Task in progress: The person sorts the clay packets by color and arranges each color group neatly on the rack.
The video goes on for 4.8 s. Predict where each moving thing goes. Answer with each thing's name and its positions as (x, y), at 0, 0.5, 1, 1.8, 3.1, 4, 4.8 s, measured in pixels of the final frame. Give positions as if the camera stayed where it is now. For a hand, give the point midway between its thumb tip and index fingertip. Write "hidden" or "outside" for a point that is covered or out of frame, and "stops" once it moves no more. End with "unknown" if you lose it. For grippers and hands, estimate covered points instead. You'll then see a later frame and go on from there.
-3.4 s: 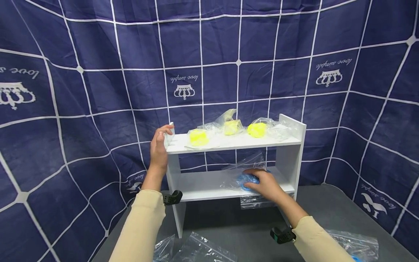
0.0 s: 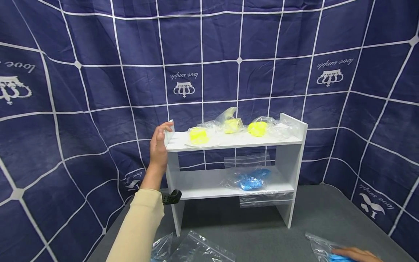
blue clay packet in clear zip bag: hidden hidden (337, 250) (300, 204) (262, 168) stops

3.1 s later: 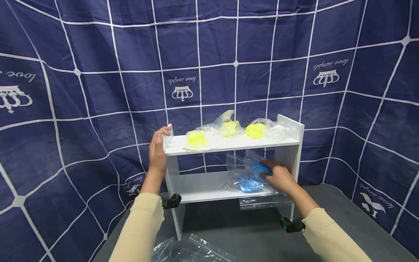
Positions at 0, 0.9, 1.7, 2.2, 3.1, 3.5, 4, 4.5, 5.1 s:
blue clay packet in clear zip bag: (200, 253) (200, 253) (200, 253) (200, 253) (200, 253) (204, 255) (200, 256) (202, 256) (189, 245)
left hand: (160, 136) (160, 136) (161, 135) (159, 135) (179, 258) outside outside outside (184, 252)
right hand: (259, 169) (284, 140) (293, 125) stops

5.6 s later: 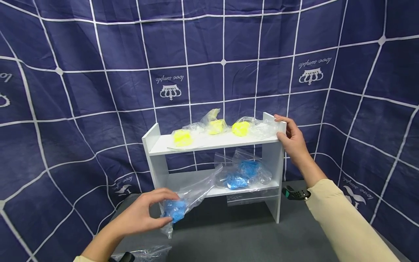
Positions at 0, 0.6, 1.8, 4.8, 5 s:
blue clay packet in clear zip bag: (176, 209) (188, 182) (191, 183) stops
blue clay packet in clear zip bag: (147, 255) (147, 255) (147, 255) (156, 242) (159, 226)
left hand: (172, 214) (184, 185) (182, 178) (158, 248) (162, 234)

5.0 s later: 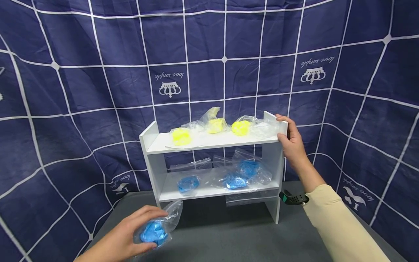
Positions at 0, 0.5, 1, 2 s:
blue clay packet in clear zip bag: (155, 233) (179, 190) (193, 172) hidden
left hand: (159, 235) (181, 190) (193, 172) unknown

